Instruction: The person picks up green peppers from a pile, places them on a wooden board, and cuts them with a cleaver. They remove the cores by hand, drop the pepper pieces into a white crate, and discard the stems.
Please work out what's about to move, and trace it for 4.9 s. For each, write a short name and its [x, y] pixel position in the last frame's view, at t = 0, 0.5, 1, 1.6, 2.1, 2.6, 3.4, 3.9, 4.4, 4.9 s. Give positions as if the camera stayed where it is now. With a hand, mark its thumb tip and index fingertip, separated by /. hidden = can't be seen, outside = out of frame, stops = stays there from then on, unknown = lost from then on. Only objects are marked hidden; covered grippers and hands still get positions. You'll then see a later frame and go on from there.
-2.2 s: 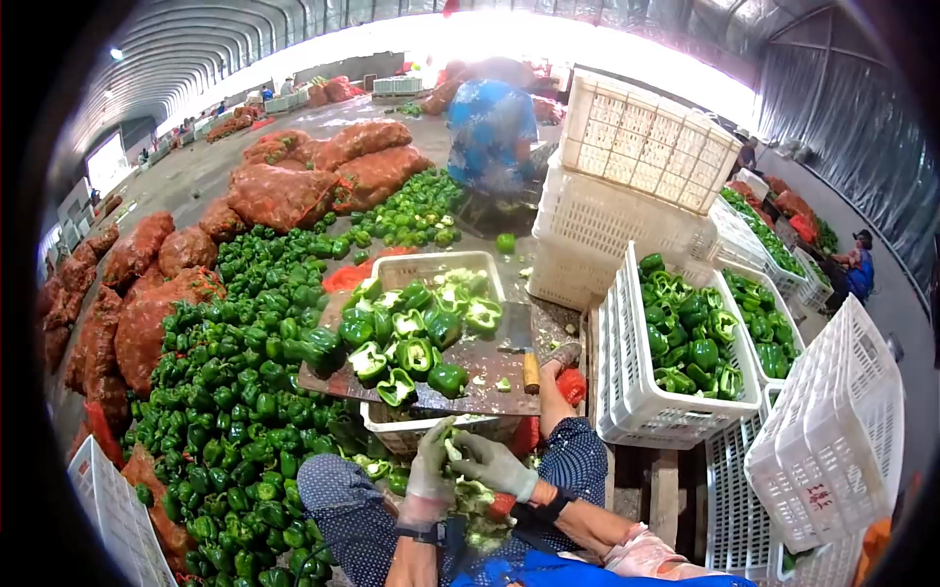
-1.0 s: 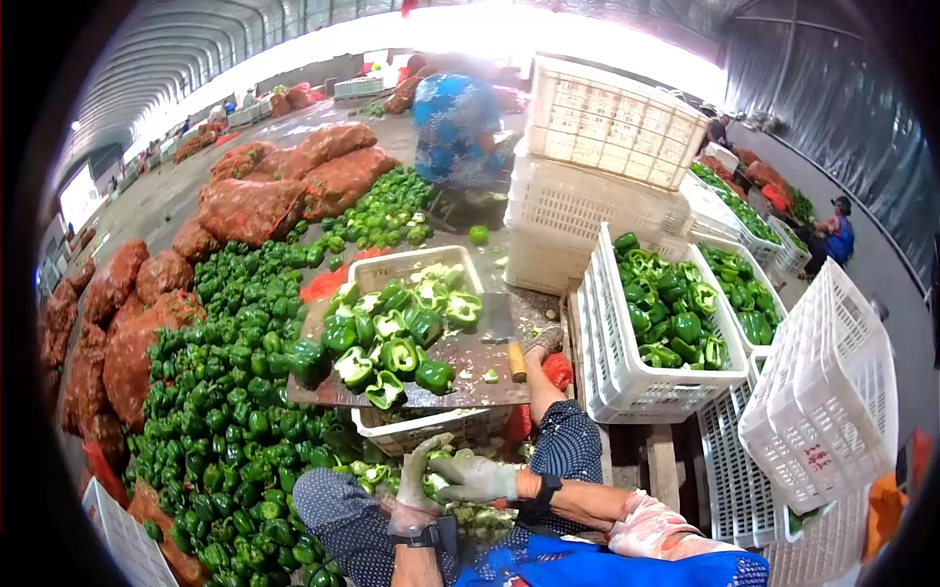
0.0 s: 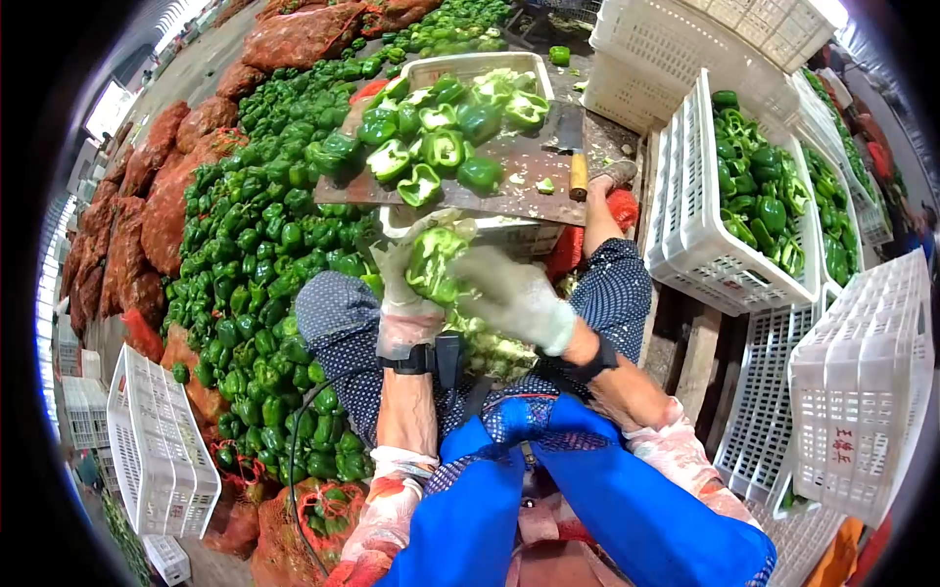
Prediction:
cut green pepper: [435, 261] [461, 259] [468, 281] [483, 236] [556, 209] hidden hidden hidden hidden hidden
cut green pepper: [526, 112] [526, 112] [526, 112] [526, 112] [526, 112] [526, 112] [507, 160] [503, 163] [508, 179] [439, 178]
left hand: [403, 241]/[440, 212] [422, 247]/[461, 222] [451, 247]/[474, 236] [415, 243]/[459, 221] [419, 240]/[471, 220] [441, 229]/[467, 226] [454, 231]/[472, 226] [494, 175]/[500, 169] [482, 181]/[488, 166] [421, 173]/[432, 150]
right hand: [462, 297]/[457, 267] [470, 296]/[461, 268] [478, 270]/[471, 244] [503, 254]/[485, 237] [587, 212]/[573, 212] [535, 98]/[541, 94] [495, 170]/[515, 143] [493, 165]/[515, 156] [509, 175]/[514, 167] [435, 199]/[442, 177]

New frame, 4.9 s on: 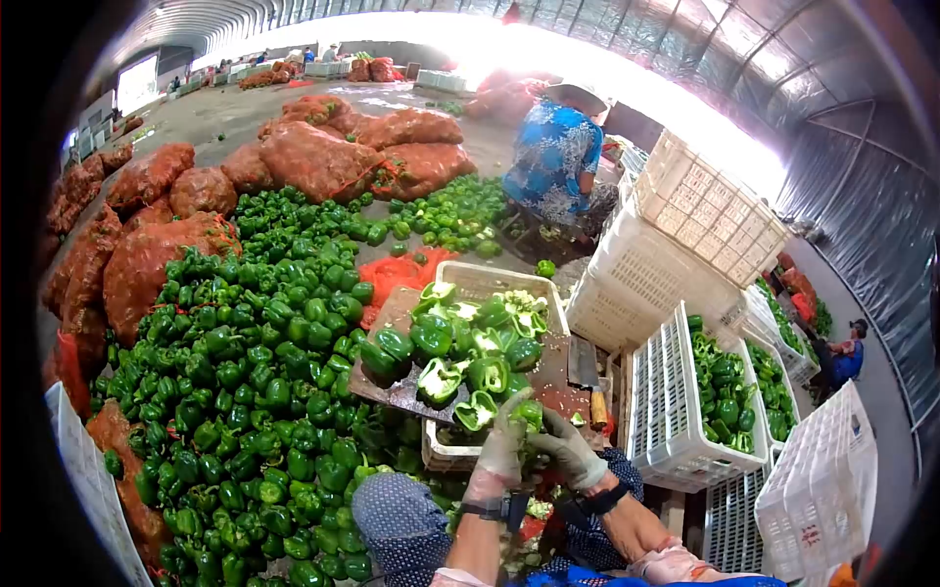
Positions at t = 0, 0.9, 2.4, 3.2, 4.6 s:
cut green pepper: [524, 417] [591, 504] [588, 529] [559, 525] [550, 524]
left hand: [525, 416]/[526, 394] [579, 499]/[578, 473] [602, 538]/[584, 505] [565, 522]/[544, 489] [544, 523]/[530, 484]
right hand: [533, 440]/[526, 416] [577, 533]/[558, 505] [590, 548]/[568, 529] [570, 527]/[547, 510] [553, 543]/[549, 524]

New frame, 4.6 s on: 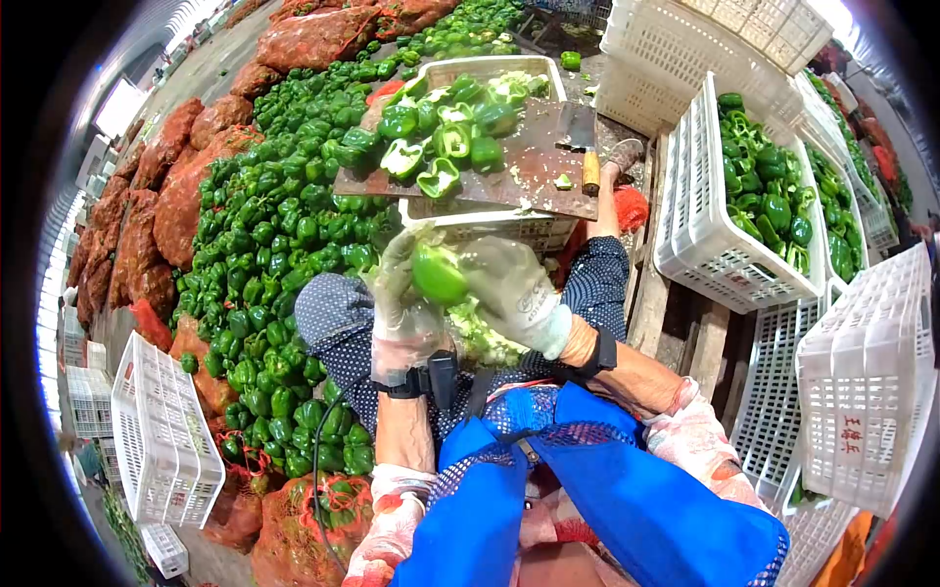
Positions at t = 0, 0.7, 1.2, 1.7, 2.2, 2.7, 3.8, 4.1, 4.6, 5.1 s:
cut green pepper: [438, 273] [440, 276] [433, 275] [439, 270] [427, 265] [482, 252] hidden hidden hidden hidden
cut green pepper: [486, 154] [486, 154] [486, 154] [486, 154] [486, 154] [486, 154] [503, 155] [491, 206] [455, 258] [465, 268]
left hand: [401, 260]/[423, 226] [422, 270]/[449, 246] [413, 273]/[443, 249] [442, 271]/[452, 234] [403, 260]/[426, 241] [387, 262]/[433, 228] [414, 235]/[450, 229] [427, 235]/[450, 221] [427, 247]/[449, 230] [441, 257]/[458, 231]
right hand: [474, 310]/[459, 280] [446, 276]/[456, 258] [442, 324]/[446, 311] [448, 311]/[465, 299] [469, 301]/[456, 267] [505, 246]/[497, 238] [492, 160]/[514, 138] [508, 187]/[488, 189] [466, 276]/[457, 245] [468, 293]/[455, 251]

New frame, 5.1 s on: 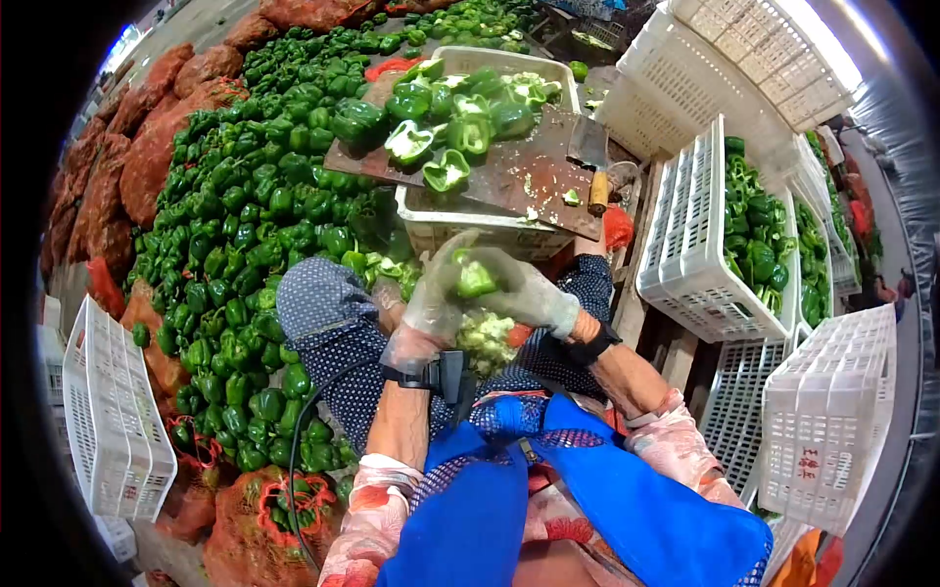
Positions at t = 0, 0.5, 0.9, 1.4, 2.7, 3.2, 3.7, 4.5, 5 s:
cut green pepper: [473, 276] [451, 291] [452, 285] [454, 276] [455, 275] [461, 277] [465, 270] [463, 272] [454, 254]
left hand: [460, 264]/[473, 235] [450, 264]/[456, 249] [450, 252]/[456, 243] [413, 247]/[456, 238] [456, 270]/[457, 226] [469, 281]/[458, 218] [473, 279]/[464, 220] [480, 304]/[475, 273] [460, 262]/[461, 238]
right hand: [479, 305]/[467, 257] [457, 307]/[452, 271] [463, 298]/[458, 271] [458, 292]/[454, 274] [463, 304]/[467, 270] [478, 306]/[463, 283] [472, 297]/[454, 283] [484, 274]/[460, 282] [458, 310]/[454, 281]

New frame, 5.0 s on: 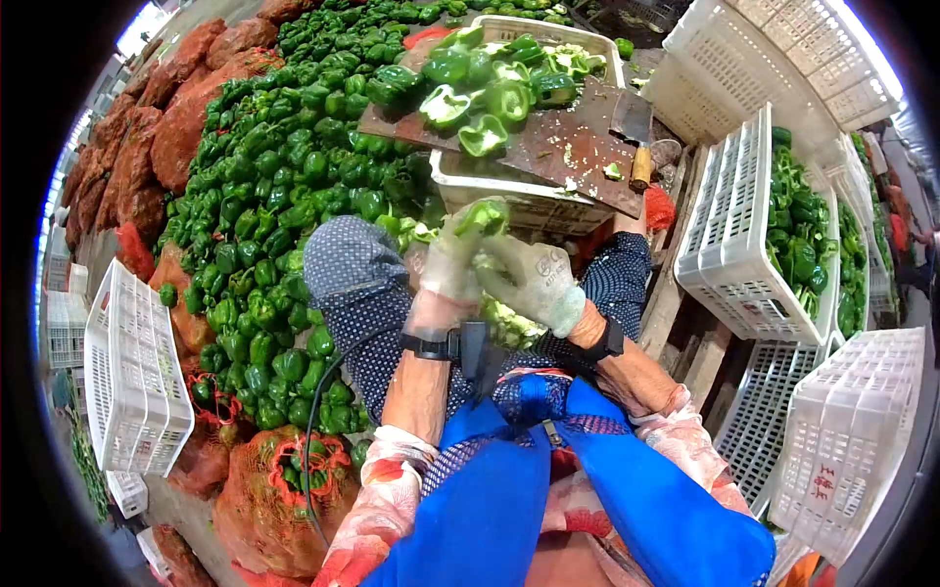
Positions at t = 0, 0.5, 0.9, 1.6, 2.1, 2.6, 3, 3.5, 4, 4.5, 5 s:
cut green pepper: [485, 219] [481, 226] [500, 236] [506, 242] [503, 246] [538, 220] [598, 193] hidden hidden hidden hidden
cut green pepper: [483, 136] [483, 136] [483, 136] [483, 136] [483, 136] [483, 136] [483, 136] [483, 136] [478, 209] [502, 232] [500, 249]
left hand: [490, 226]/[493, 203] [462, 222]/[492, 216] [502, 253]/[510, 232] [507, 249]/[512, 229] [504, 247]/[508, 231] [513, 230]/[513, 206] [517, 228]/[514, 211] [508, 228]/[508, 213] [432, 199]/[478, 183] [505, 236]/[514, 204] [501, 226]/[519, 214]
right hand: [485, 277]/[484, 247] [538, 254]/[537, 226] [507, 236]/[508, 220] [521, 239]/[515, 215] [520, 235]/[514, 217] [554, 215]/[556, 193] [628, 202]/[620, 182] [547, 131]/[549, 128] [498, 201]/[503, 202] [505, 269]/[502, 239] [502, 272]/[510, 264]

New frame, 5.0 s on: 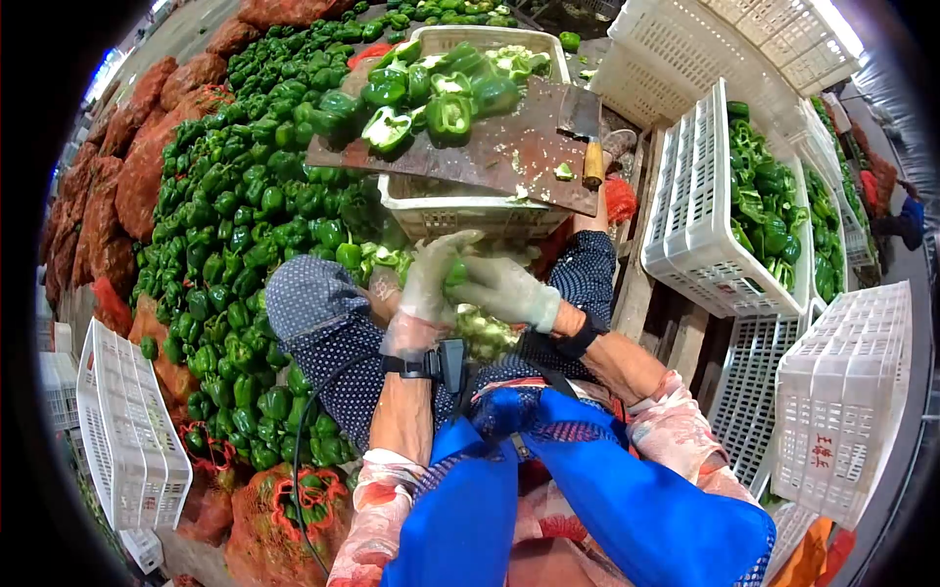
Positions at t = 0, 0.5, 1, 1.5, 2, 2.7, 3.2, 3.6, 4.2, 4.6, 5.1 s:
cut green pepper: [449, 117] [449, 117] [449, 117] [449, 117] [449, 117] [453, 153] [459, 230] [476, 228] [483, 268] [465, 248] [452, 261]
left hand: [450, 249]/[469, 231] [453, 253]/[458, 241] [446, 238]/[448, 230] [434, 241]/[447, 220] [446, 235]/[483, 229] [409, 220]/[436, 215] [439, 236]/[452, 209] [474, 264]/[461, 209] [481, 294]/[489, 227] [451, 250]/[469, 220] [445, 253]/[455, 215]
right hand: [458, 294]/[466, 283] [453, 299]/[450, 289] [459, 265]/[458, 246] [462, 291]/[463, 264] [743, 185]/[727, 171] [469, 143]/[474, 131] [483, 247]/[484, 228] [465, 274]/[465, 245] [488, 249]/[491, 223] [479, 259]/[486, 222] [458, 293]/[450, 252]

